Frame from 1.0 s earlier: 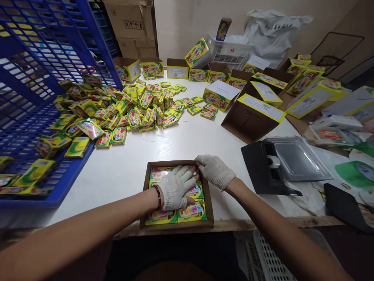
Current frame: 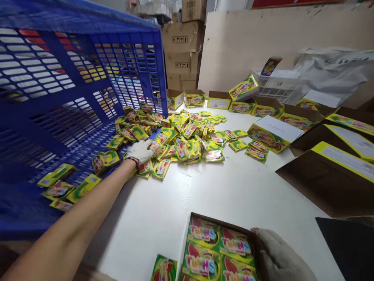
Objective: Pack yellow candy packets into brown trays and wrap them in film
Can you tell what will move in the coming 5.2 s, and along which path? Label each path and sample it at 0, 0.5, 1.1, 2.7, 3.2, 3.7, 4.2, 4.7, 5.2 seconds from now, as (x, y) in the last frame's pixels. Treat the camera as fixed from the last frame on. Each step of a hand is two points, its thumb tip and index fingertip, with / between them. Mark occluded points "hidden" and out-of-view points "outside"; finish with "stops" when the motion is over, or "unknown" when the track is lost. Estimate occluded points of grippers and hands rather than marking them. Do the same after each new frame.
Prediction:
brown cardboard tray: (221, 254) outside outside outside outside outside outside stops
stack of yellow candy packets: hidden (163, 238) (158, 242) (141, 238) outside outside outside stops
yellow candy packet: hidden (125, 202) (127, 203) (127, 203) (127, 203) (127, 203) (127, 203) (127, 203) (135, 201)
yellow candy packet: hidden (160, 213) (140, 241) (140, 241) (140, 241) (140, 241) (155, 198) (120, 250) (108, 269)
yellow candy packet: hidden (187, 203) (187, 203) (187, 203) (187, 203) (187, 203) (180, 201) (165, 220) (145, 236)
left hand: (159, 147)/(152, 143) (159, 201)/(158, 195) (157, 265)/(162, 250) unknown
right hand: (260, 241)/(246, 235) (275, 247)/(261, 231) (166, 257)/(167, 255) (146, 246)/(147, 221) outside outside (184, 213)/(181, 203) (168, 227)/(161, 214) (149, 230)/(144, 225)

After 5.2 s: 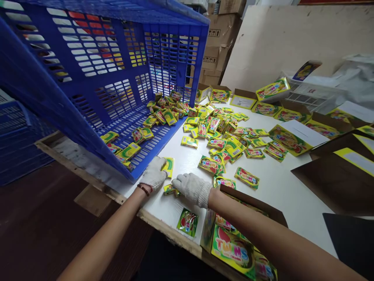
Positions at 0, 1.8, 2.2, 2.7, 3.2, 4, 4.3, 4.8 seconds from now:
brown cardboard tray: (245, 238) (245, 238) (245, 238) (245, 238) (245, 238) (252, 237) (250, 235) (253, 237)
yellow candy packet: (167, 166) (171, 180) (213, 182) (229, 214) (232, 217) hidden hidden hidden
yellow candy packet: (171, 189) (173, 185) (217, 188) hidden hidden hidden hidden hidden
yellow candy packet: (174, 192) (173, 190) (213, 192) hidden hidden hidden hidden hidden
yellow candy packet: (210, 165) (210, 165) (210, 165) (210, 165) (209, 160) (239, 219) (238, 216) (238, 216)
yellow candy packet: hidden hidden hidden (231, 164) (231, 164) (231, 164) (225, 163) (222, 155)
left hand: (165, 171)/(168, 165) (163, 170)/(169, 164) (210, 200)/(202, 170) (217, 193)/(220, 183) (211, 167)/(209, 155) (241, 237)/(231, 231) (220, 168)/(219, 165) (213, 153)/(211, 151)
right hand: (180, 187)/(174, 184) (171, 187)/(167, 171) (215, 194)/(211, 166) (231, 211)/(229, 210) (241, 194)/(236, 191) (239, 194)/(238, 200) (245, 211)/(233, 196) (239, 197)/(234, 195)

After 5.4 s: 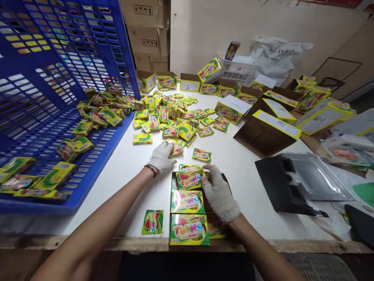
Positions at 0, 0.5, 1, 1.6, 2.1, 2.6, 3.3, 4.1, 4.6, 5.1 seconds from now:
yellow candy packet: (175, 148) (167, 150) (190, 161) (186, 180) (189, 179) stops
yellow candy packet: (202, 155) (202, 155) (202, 155) (202, 155) (203, 154) (217, 170) (214, 226) stops
yellow candy packet: hidden hidden (176, 144) (176, 144) (176, 144) (176, 144) (179, 144) (178, 146) (213, 197) (206, 202)
yellow candy packet: hidden hidden hidden hidden hidden hidden hidden hidden (179, 135) (168, 130)
left hand: (175, 159)/(174, 147) (170, 159)/(163, 149) (188, 175)/(180, 155) (173, 178)/(172, 164) (204, 208)/(195, 173) (209, 250)/(208, 207) (179, 148)/(180, 144) (186, 150)/(182, 138) (195, 162)/(190, 153) (173, 139)/(172, 129)
right hand: (204, 176)/(202, 166) (198, 189)/(187, 182) (201, 162)/(203, 153) (185, 172)/(181, 170) (187, 159)/(181, 152) (220, 181)/(214, 166) (232, 247)/(215, 220) (216, 210)/(207, 194) (223, 195)/(215, 188) (214, 209)/(207, 202)

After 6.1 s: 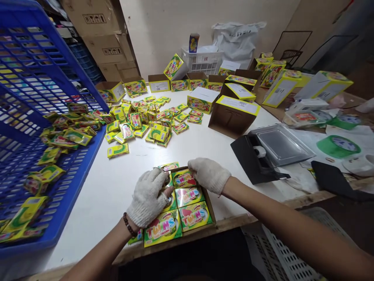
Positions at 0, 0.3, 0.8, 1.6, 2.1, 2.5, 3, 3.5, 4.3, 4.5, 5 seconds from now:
yellow candy packet: (185, 179) (188, 179) (193, 174) (193, 178) (184, 177) (191, 173) (183, 178) (181, 179) (186, 180) stops
left hand: (171, 185)/(169, 178) (187, 192)/(185, 190) (201, 206)/(199, 182) (185, 177)/(186, 177) (188, 207)/(185, 214) (198, 200)/(194, 195) (202, 211)/(196, 201) (198, 203)/(193, 204) (201, 201)/(198, 184) (203, 207)/(194, 194) (159, 157)/(160, 154)
right hand: (193, 172)/(190, 171) (191, 172)/(192, 173) (194, 166)/(193, 170) (193, 165)/(192, 169) (193, 177)/(191, 177) (197, 168)/(193, 164) (191, 176)/(188, 170) (184, 177)/(185, 178) (191, 167)/(192, 171) (185, 163)/(186, 166) (176, 168)/(176, 166)

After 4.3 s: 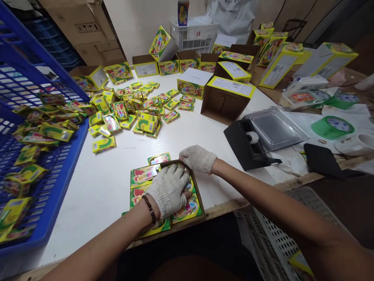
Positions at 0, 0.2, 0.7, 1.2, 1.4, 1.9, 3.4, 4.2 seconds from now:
yellow candy packet: (159, 158) (159, 158) (162, 158) (181, 153) (189, 140) (179, 210) (180, 217) (182, 210)
yellow candy packet: (104, 144) (104, 144) (104, 144) (117, 155) (108, 174) (137, 189) (160, 194) (146, 195)
left hand: (191, 192)/(188, 175) (192, 198)/(184, 186) (144, 151)/(145, 147) (121, 157)/(115, 155) (113, 171)/(113, 171) (139, 185)/(146, 178) (157, 189)/(160, 178) (150, 193)/(151, 182)
right hand: (181, 158)/(182, 162) (174, 155)/(176, 157) (166, 160)/(167, 157) (186, 149)/(178, 148) (191, 152)/(189, 143) (198, 217)/(189, 207) (188, 208)/(186, 206) (181, 212)/(173, 205)

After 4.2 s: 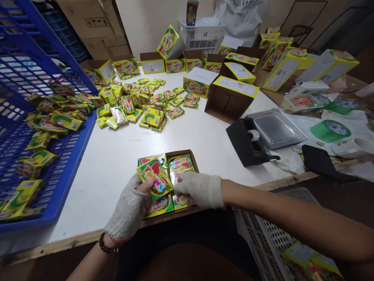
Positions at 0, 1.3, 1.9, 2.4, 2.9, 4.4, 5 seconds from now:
yellow candy packet: (155, 178) (180, 174) stops
yellow candy packet: (152, 118) (149, 115) (181, 155) (184, 158) (183, 155) (180, 160) (180, 160)
yellow candy packet: hidden hidden hidden hidden (142, 116) (135, 140) (143, 157)
yellow candy packet: hidden hidden hidden hidden (153, 112) (184, 137) (189, 180)
left hand: (158, 176)/(158, 168) (150, 124)/(147, 113) (169, 160)/(170, 147) (184, 175)/(187, 166) (196, 185)/(194, 164) (137, 147)/(133, 146) (139, 161)/(148, 154)
right hand: (184, 198)/(176, 192) (178, 174)/(176, 171) (186, 149)/(181, 148) (184, 150)/(180, 152) (183, 145)/(183, 151) (189, 137)/(182, 129) (199, 188)/(191, 171)

